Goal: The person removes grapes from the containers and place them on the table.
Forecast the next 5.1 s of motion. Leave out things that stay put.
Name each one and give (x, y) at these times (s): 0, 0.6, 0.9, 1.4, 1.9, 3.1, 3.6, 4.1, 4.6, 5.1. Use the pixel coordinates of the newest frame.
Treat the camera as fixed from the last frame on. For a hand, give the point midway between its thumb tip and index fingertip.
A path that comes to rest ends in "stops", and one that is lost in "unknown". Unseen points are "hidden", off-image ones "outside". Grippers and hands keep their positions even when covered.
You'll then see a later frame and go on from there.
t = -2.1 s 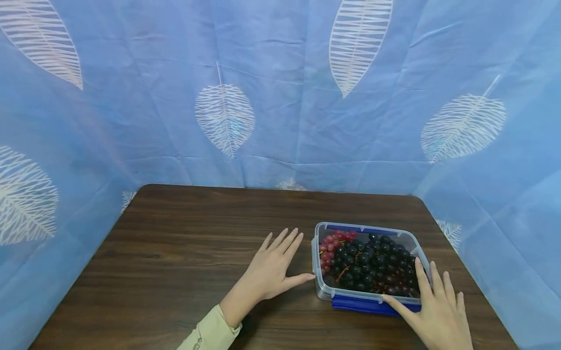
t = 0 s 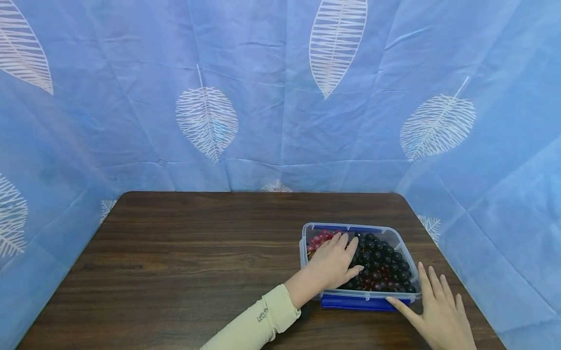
large bunch of black grapes: (375, 261) (375, 261) (375, 262) (373, 263) (369, 263) (358, 256) (359, 237) (361, 222) (346, 205) (324, 188)
left hand: (366, 253) (366, 256) (364, 256) (365, 254) (366, 245) (401, 213) (411, 189) (412, 173) (403, 159) (377, 142)

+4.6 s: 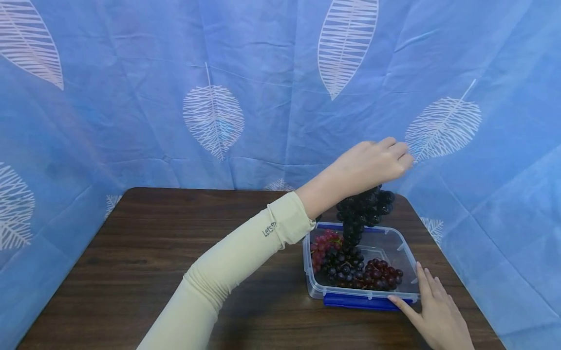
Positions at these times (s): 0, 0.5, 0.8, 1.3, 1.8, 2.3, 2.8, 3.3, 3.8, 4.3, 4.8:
large bunch of black grapes: (362, 209) (343, 193) (325, 182) (301, 175) (269, 171) (230, 171) (206, 171) (197, 170) (174, 192) (165, 213) (165, 226)
left hand: (410, 161) (385, 144) (368, 133) (336, 123) (294, 121) (252, 122) (224, 125) (212, 130) (189, 157) (174, 192) (170, 219)

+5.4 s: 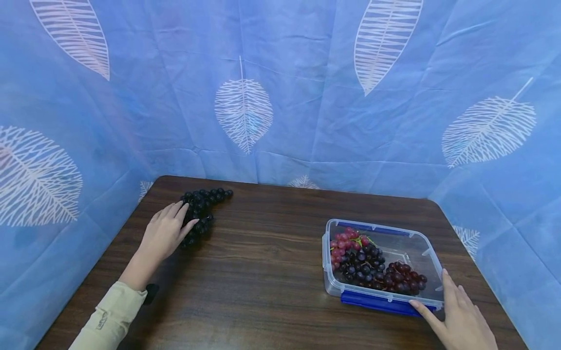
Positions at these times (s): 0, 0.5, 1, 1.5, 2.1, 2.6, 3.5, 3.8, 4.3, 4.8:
small bunch of pink-red grapes: (345, 243) (345, 243) (345, 243) (345, 243) (345, 243) (345, 243) (345, 243) (363, 242) (361, 242) (366, 239)
left hand: (198, 214) (217, 221) (241, 226) (274, 229) (320, 230) (353, 240) (364, 241) stops

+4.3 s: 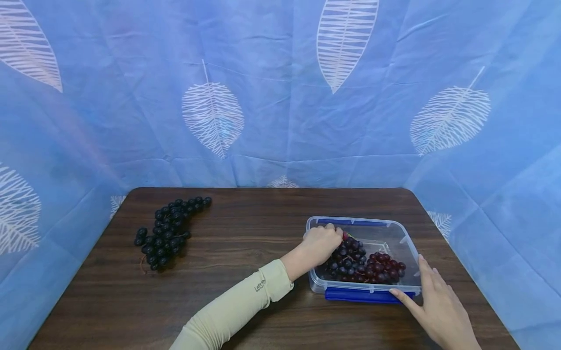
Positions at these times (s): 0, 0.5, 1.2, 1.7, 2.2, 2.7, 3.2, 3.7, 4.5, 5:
small bunch of pink-red grapes: (340, 237) (343, 234) (343, 227) (344, 218) (343, 212) (341, 206) (329, 203) (308, 199) (271, 206) (254, 209)
left hand: (342, 237) (344, 235) (345, 229) (345, 221) (345, 211) (341, 207) (332, 204) (316, 202) (283, 200) (267, 201)

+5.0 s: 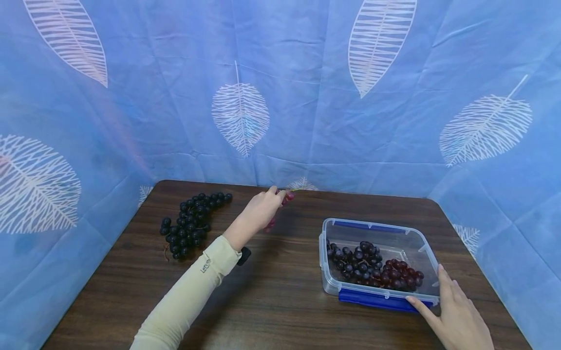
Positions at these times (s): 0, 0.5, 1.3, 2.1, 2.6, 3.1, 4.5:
small bunch of pink-red grapes: (280, 206) (270, 214) (266, 218) (259, 214) stops
left hand: (287, 201) (279, 210) (278, 209) (270, 207) (274, 211) (296, 220) (365, 253)

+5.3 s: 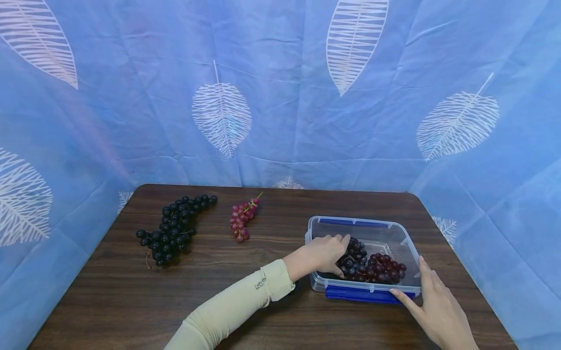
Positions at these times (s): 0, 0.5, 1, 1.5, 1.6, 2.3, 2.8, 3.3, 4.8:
bunch of dark purple grapes: (351, 259) (351, 257) (352, 258) (352, 256) (352, 256) (355, 249) (358, 243) (362, 236) (309, 218)
left hand: (354, 257) (356, 256) (358, 255) (357, 258) (358, 258) (361, 250) (364, 245) (367, 236) (312, 219)

